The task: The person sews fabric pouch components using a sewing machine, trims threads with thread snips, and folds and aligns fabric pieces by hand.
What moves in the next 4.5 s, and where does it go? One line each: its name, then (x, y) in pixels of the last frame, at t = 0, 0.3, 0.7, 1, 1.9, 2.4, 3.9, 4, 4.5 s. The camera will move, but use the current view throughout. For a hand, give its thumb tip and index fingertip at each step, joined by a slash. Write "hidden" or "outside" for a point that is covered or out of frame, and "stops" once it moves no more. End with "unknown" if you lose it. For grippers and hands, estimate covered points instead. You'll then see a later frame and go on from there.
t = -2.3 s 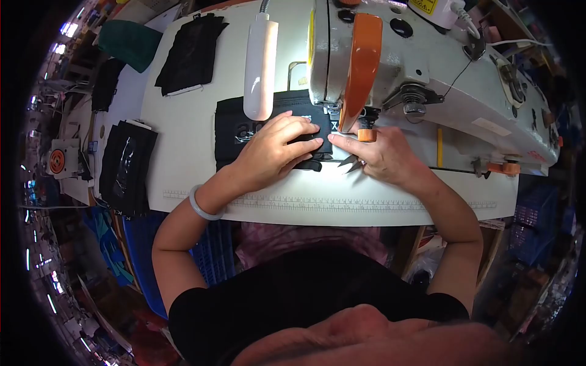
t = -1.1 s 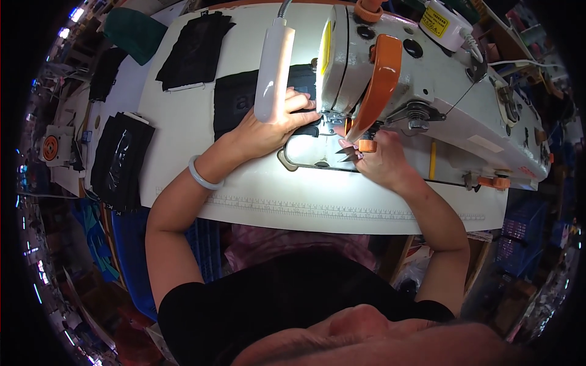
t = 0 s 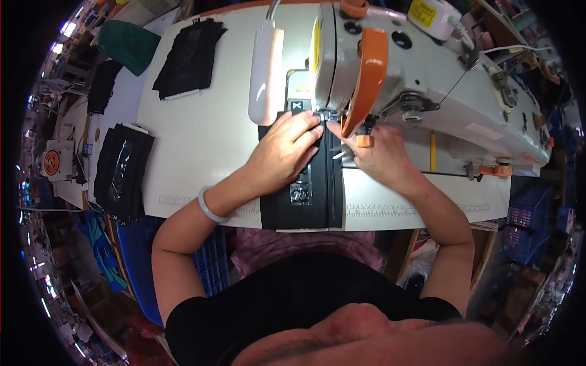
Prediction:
metal thread snips: (346, 154) (338, 161) (339, 151) (338, 151) (338, 152) (336, 151) (330, 148) stops
left hand: (312, 154)/(319, 134) (309, 156)/(318, 139) (306, 149)/(316, 128) (306, 148)/(315, 129) (306, 148)/(314, 129) (303, 147)/(312, 128) (296, 144)/(310, 125) stops
right hand: (357, 143)/(330, 131) (344, 150)/(326, 135) (343, 150)/(328, 129) (344, 151)/(326, 128) (345, 152)/(326, 127) (340, 149)/(324, 127) stops

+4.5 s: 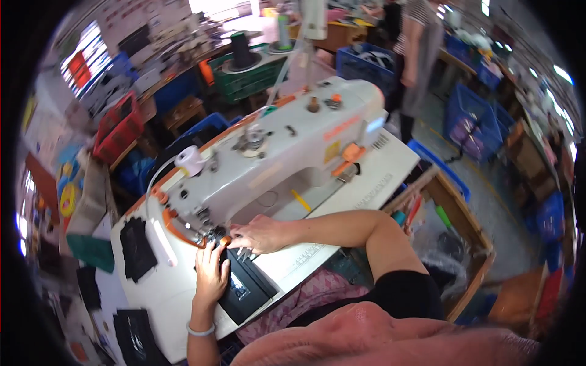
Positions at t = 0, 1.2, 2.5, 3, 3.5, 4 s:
black fabric pouch panel: (237, 284) (241, 278) (234, 279) (233, 277) (218, 258) (203, 234)
metal thread snips: (245, 253) (251, 248) (297, 301) (295, 300) (274, 277) (261, 255)
left hand: (226, 263)/(221, 246) (236, 261)/(229, 247) (264, 299)/(249, 277) (266, 299)/(250, 277) (247, 277)/(232, 258) (225, 251)/(215, 234)
right hand: (250, 251)/(230, 246) (247, 246)/(230, 244) (290, 290)/(278, 290) (288, 287)/(277, 287) (270, 268)/(258, 268) (264, 249)/(240, 245)

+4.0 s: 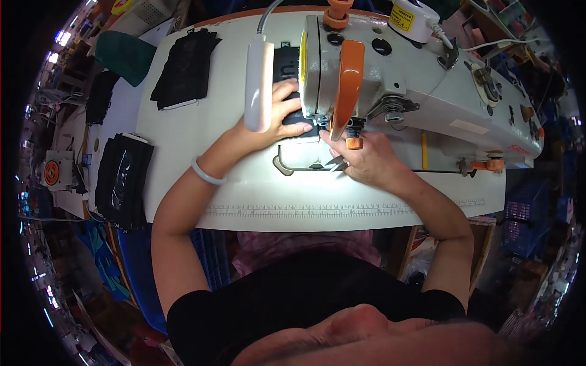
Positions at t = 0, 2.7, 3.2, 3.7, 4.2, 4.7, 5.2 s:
metal thread snips: (339, 164) (320, 123) (318, 124) (312, 119) (315, 121) (308, 119) (314, 117)
right hand: (345, 159)/(326, 137) (326, 129)/(327, 124) (326, 130)/(327, 124) (321, 128)/(321, 118) (326, 130)/(325, 119) (317, 131)/(318, 120) (326, 128)/(323, 116)

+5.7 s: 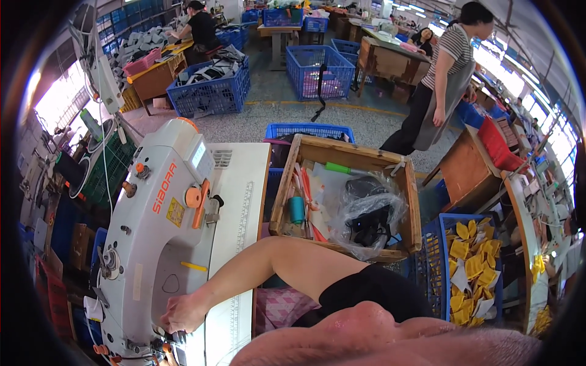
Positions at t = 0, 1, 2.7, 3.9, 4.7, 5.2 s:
left hand: (164, 342)/(172, 342) (163, 336)/(166, 337) (172, 348)/(171, 346) (168, 350)/(166, 347) stops

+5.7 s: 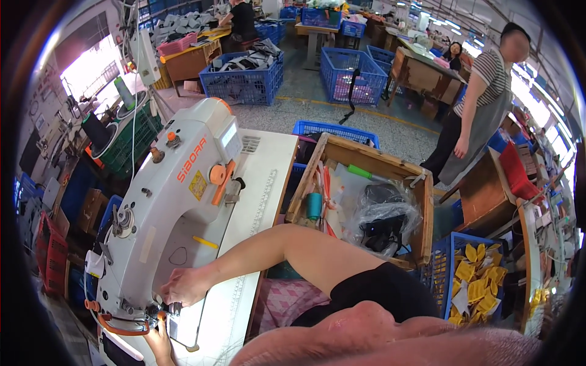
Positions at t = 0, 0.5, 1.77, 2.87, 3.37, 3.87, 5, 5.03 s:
metal thread snips: (175, 307) (173, 305) (169, 304) (171, 305) (180, 302) (190, 298) (203, 319) (203, 318)
left hand: (157, 332)/(153, 328) (155, 309)/(151, 304) (155, 311)/(147, 303) (165, 316)/(156, 309) (161, 322)/(157, 320) (183, 335)/(171, 329) (189, 333)/(179, 323) (189, 333)/(178, 323)
right hand: (182, 307)/(179, 302) (181, 304)/(173, 297) (177, 301)/(170, 297) (178, 305)/(172, 300) (183, 301)/(172, 304) (192, 294)/(178, 299) (193, 311)/(188, 318) (193, 311)/(188, 318)

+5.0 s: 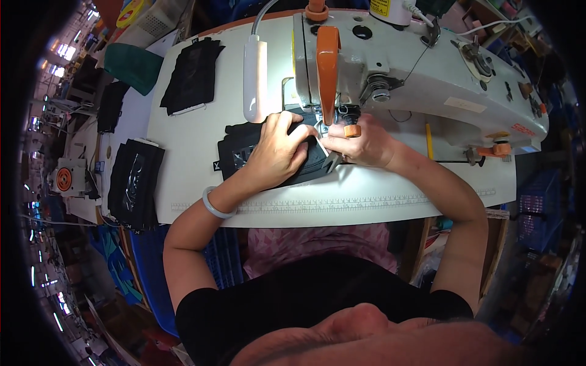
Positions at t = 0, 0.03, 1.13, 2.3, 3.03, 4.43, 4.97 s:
black fabric pouch panel: (275, 149) (275, 149) (275, 148) (284, 83) (296, 73) stops
metal thread snips: (334, 160) (334, 160) (346, 158) hidden hidden (344, 159) (360, 248)
black fabric pouch panel: (136, 182) (136, 182) (136, 182) (136, 182) (136, 182) (303, 198) (323, 235)
left hand: (303, 146)/(314, 131) (304, 146)/(313, 131) (315, 158)/(315, 134) (300, 90)/(302, 69) (276, 110)/(277, 90) (278, 187)/(272, 160) (306, 238)/(304, 224)
right hand: (337, 144)/(326, 141) (337, 144)/(326, 141) (353, 149)/(329, 141) (557, 113)/(558, 104) (528, 158)/(523, 149) (313, 171)/(315, 160) (342, 237)/(335, 225)

